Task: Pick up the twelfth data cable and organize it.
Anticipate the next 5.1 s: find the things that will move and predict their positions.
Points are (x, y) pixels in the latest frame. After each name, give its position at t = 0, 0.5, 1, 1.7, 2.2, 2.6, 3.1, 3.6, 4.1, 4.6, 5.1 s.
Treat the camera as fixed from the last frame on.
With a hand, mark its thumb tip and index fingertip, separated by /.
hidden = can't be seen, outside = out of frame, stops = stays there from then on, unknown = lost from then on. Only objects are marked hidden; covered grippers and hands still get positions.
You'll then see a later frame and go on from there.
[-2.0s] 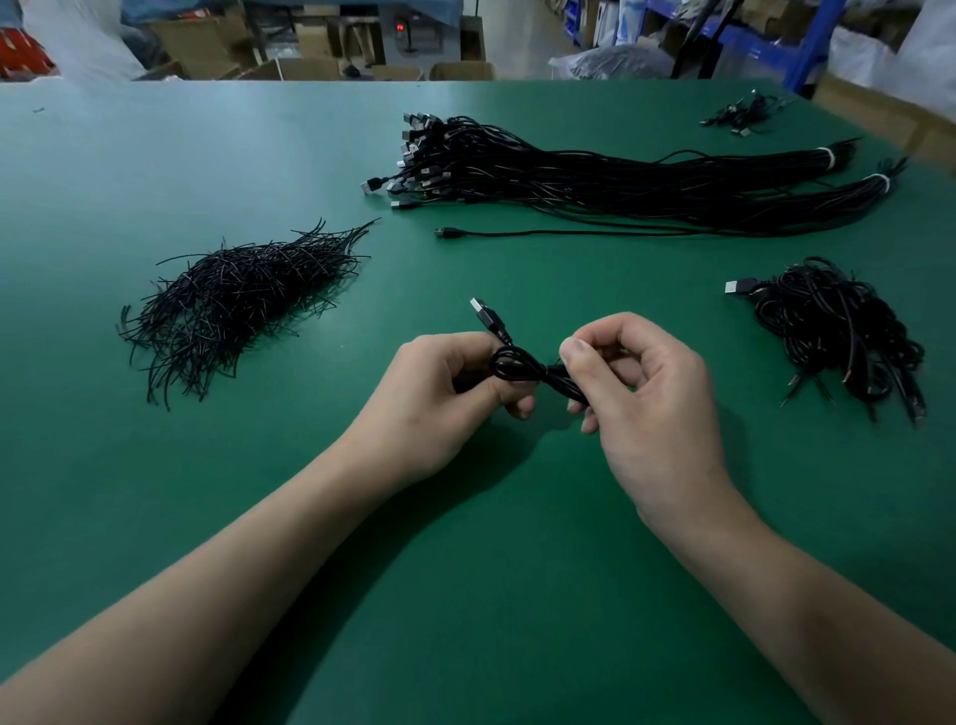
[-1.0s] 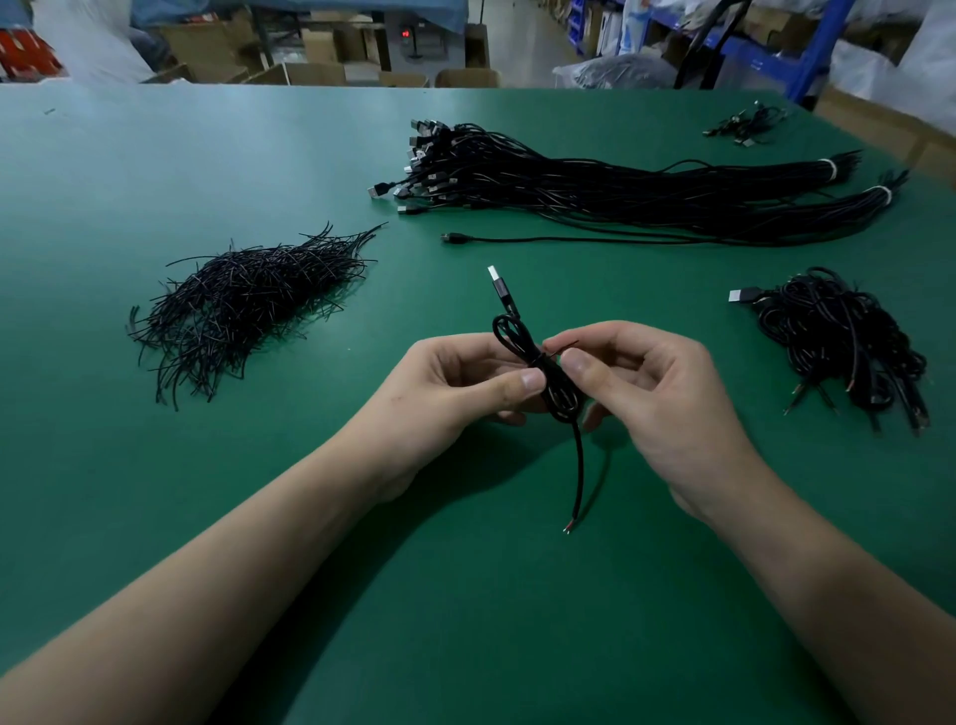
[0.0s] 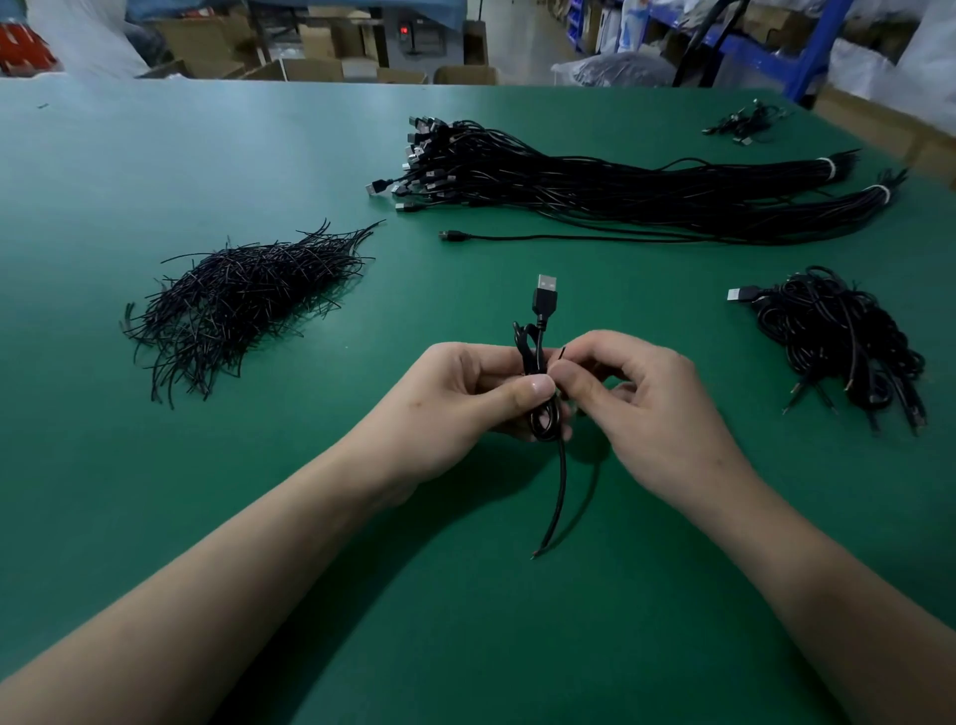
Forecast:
black USB data cable: (541, 380) (564, 376) (570, 373) (586, 390) (539, 382) (579, 403) (548, 384) (578, 411) (535, 379) (536, 378) (589, 388)
left hand: (544, 383)/(569, 374) (555, 383)/(583, 337) (527, 330)/(535, 358) (550, 357)/(566, 353) (556, 376)/(550, 382) (561, 373)/(573, 367) (557, 375)/(540, 390) (541, 364)/(578, 376) (539, 367)/(541, 357) (539, 388)/(541, 354) (560, 376)/(565, 364)
right hand: (551, 365)/(546, 382) (569, 377)/(568, 397) (575, 344)/(594, 383) (572, 377)/(598, 397) (556, 365)/(570, 399) (571, 385)/(595, 401) (560, 363)/(573, 399) (571, 397)/(590, 404) (548, 375)/(561, 401) (557, 374)/(573, 391) (568, 378)/(569, 396)

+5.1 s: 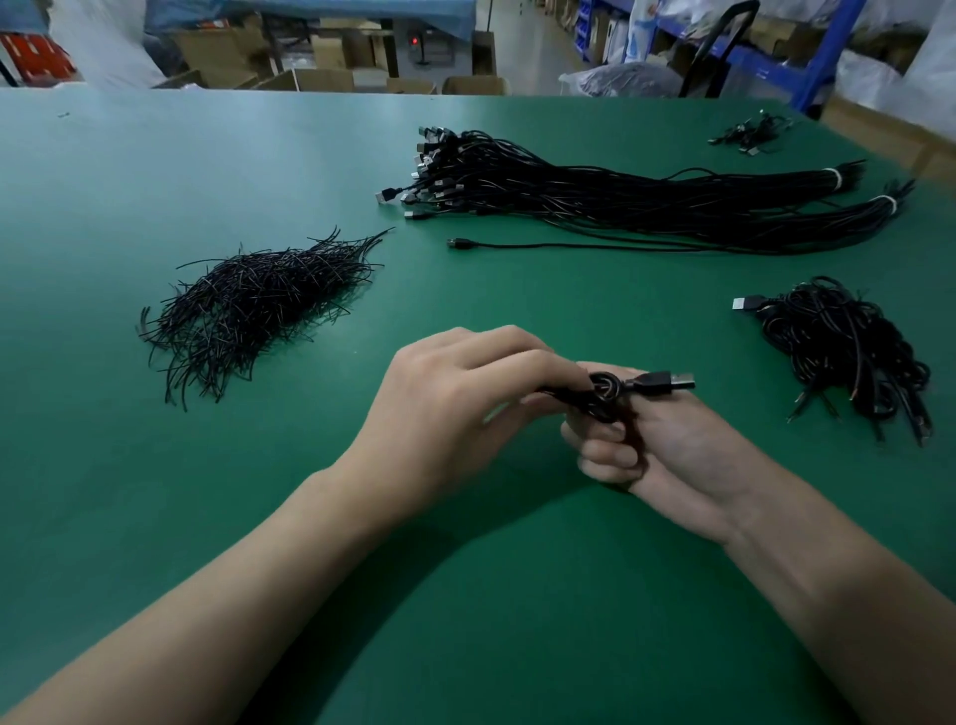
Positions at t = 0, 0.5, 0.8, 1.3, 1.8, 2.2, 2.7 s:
black USB data cable: (593, 395) (545, 389) (549, 374) (549, 373) (587, 387) (553, 346) (665, 289)
left hand: (565, 382)/(570, 370) (548, 374)/(538, 359) (554, 378)/(544, 319) (524, 325)/(532, 378) (569, 393)/(576, 336) (548, 346)/(556, 307) (571, 285)/(568, 285)
right hand: (573, 385)/(574, 403) (564, 372)/(575, 404) (558, 384)/(568, 398) (571, 363)/(579, 396) (587, 389)/(597, 411) (615, 327)/(567, 371) (661, 286)/(662, 327)

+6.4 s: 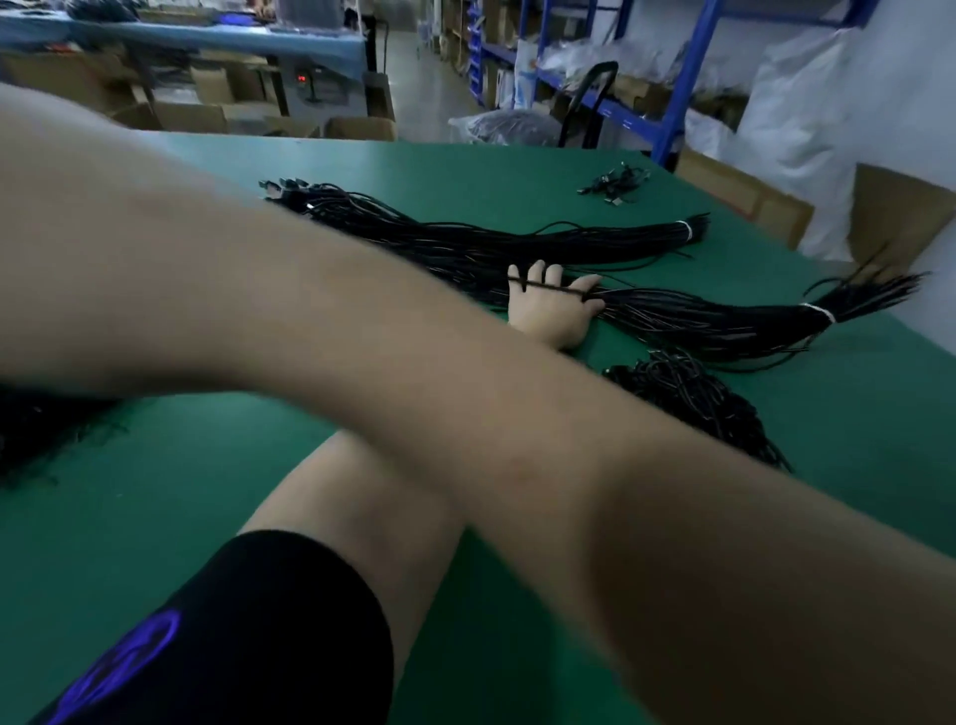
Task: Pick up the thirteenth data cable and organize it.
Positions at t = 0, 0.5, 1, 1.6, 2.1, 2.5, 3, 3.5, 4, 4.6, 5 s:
black USB data cable: hidden (492, 337) (429, 284) (450, 268) (399, 271) (381, 282) (481, 360) (485, 293) (423, 299) (471, 383) (385, 369)
long banded bundle of black cables: hidden (582, 309) (582, 309) (552, 289) (538, 291) (545, 291) (547, 288) (550, 291) (560, 292) stops

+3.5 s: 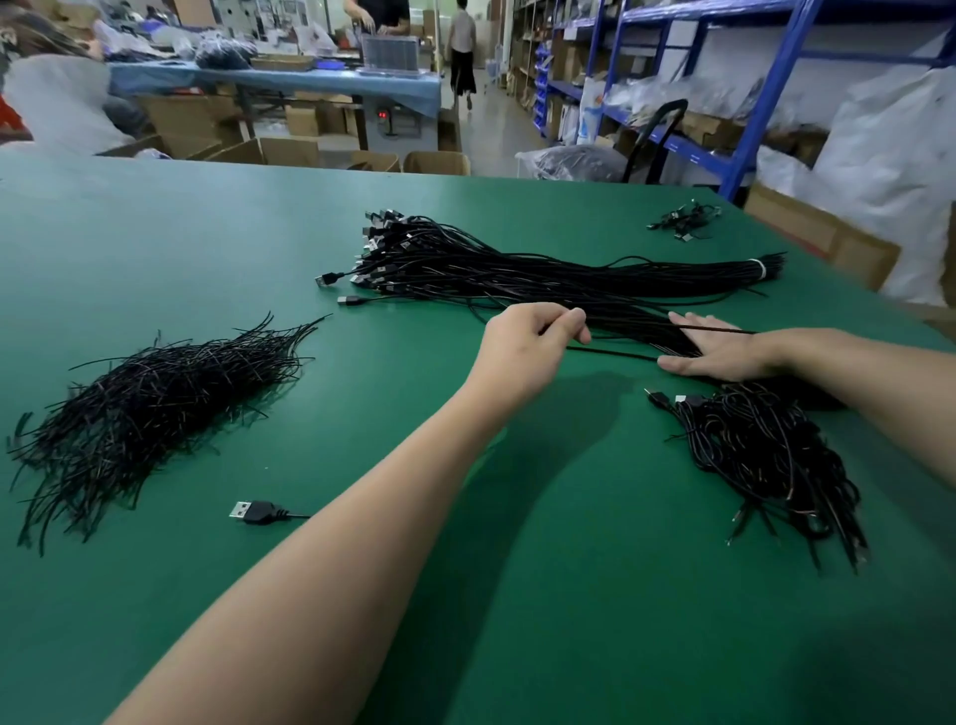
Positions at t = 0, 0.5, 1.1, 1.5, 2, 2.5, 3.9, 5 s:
black USB data cable: (574, 320) (517, 323) (550, 400) (475, 382) (432, 318) (426, 277) (608, 442) (605, 430)
left hand: (572, 311)/(582, 344) (516, 302)/(525, 337) (619, 371)/(606, 385) (573, 332)/(571, 358) (461, 298)/(475, 328) (433, 211)/(472, 214) (508, 564)/(512, 572) (468, 494)/(489, 444)
right hand: (656, 363)/(667, 316) (672, 348)/(668, 315) (683, 331)/(686, 310) (690, 331)/(684, 315) (690, 330)/(683, 315) (636, 296)/(643, 323) (516, 430)/(467, 453) (526, 453)/(507, 492)

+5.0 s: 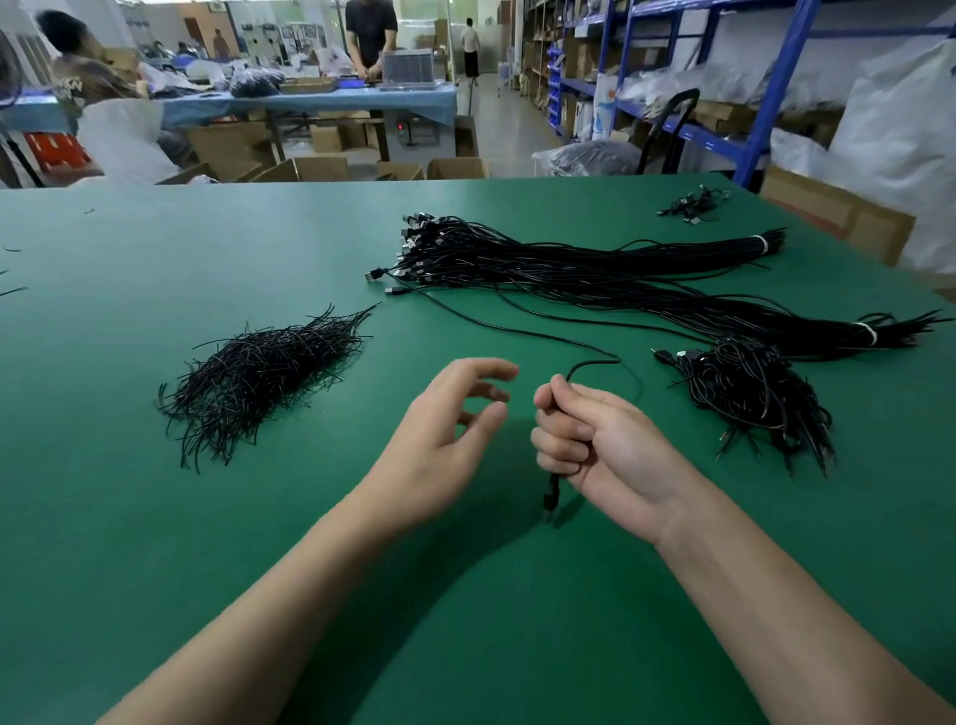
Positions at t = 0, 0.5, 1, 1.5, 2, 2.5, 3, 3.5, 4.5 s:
black USB data cable: (605, 357) (517, 417) (558, 392) (546, 424) (566, 391) (548, 411) (551, 416) (537, 414) (564, 452)
left hand: (506, 411)/(519, 374) (586, 399)/(596, 434) (556, 403)/(537, 421) (533, 398)/(509, 400) (527, 378)/(550, 402) (544, 427)/(531, 433) (526, 402)/(546, 425) (533, 431)/(531, 450) (528, 431)/(548, 418)
right hand: (547, 381)/(534, 406) (597, 268)/(581, 291) (559, 342)/(537, 376) (540, 376)/(520, 451) (560, 328)/(535, 357) (529, 389)/(541, 440) (554, 329)/(534, 351) (517, 396)/(547, 447) (549, 427)/(567, 472)

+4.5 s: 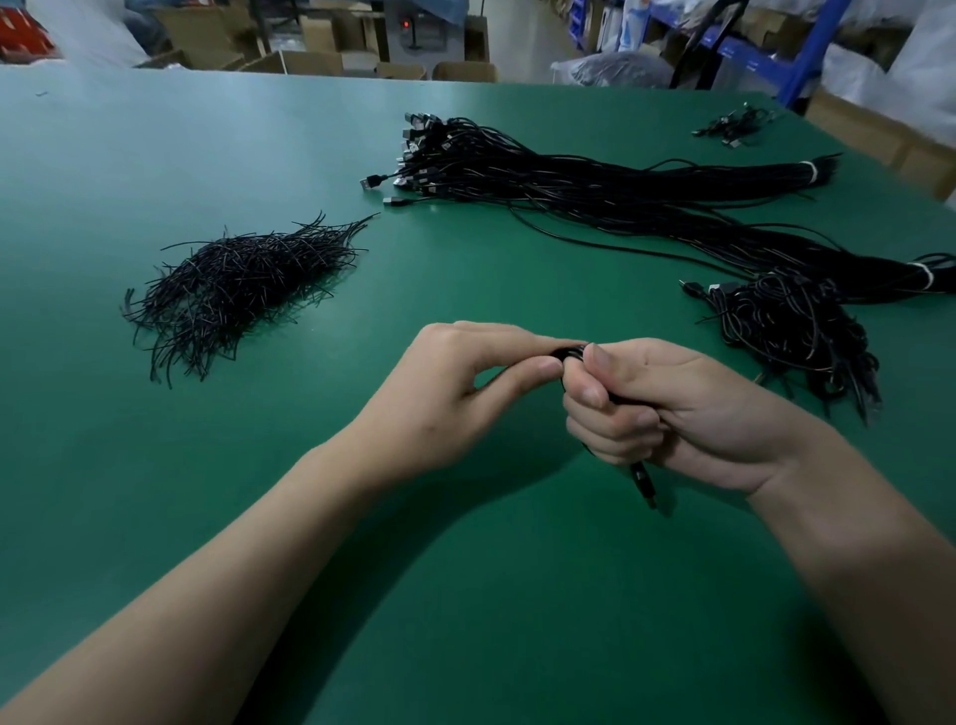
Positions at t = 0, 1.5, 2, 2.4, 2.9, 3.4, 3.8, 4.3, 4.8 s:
black USB data cable: (590, 381) (515, 316) (533, 329) (541, 359) (550, 370) (566, 362) (542, 380) (563, 402) (545, 378)
left hand: (548, 356)/(572, 343) (470, 296)/(484, 334) (495, 316)/(512, 350) (523, 349)/(528, 382) (532, 383)/(541, 406) (542, 344)/(557, 323) (546, 348)/(561, 317) (558, 383)/(597, 361) (531, 350)/(546, 363)
right hand: (577, 351)/(597, 403) (615, 320)/(579, 319) (530, 354)/(566, 254) (512, 393)/(519, 299) (533, 355)/(535, 374) (551, 346)/(551, 379) (535, 368)/(523, 388) (537, 388)/(551, 444) (540, 356)/(523, 401)

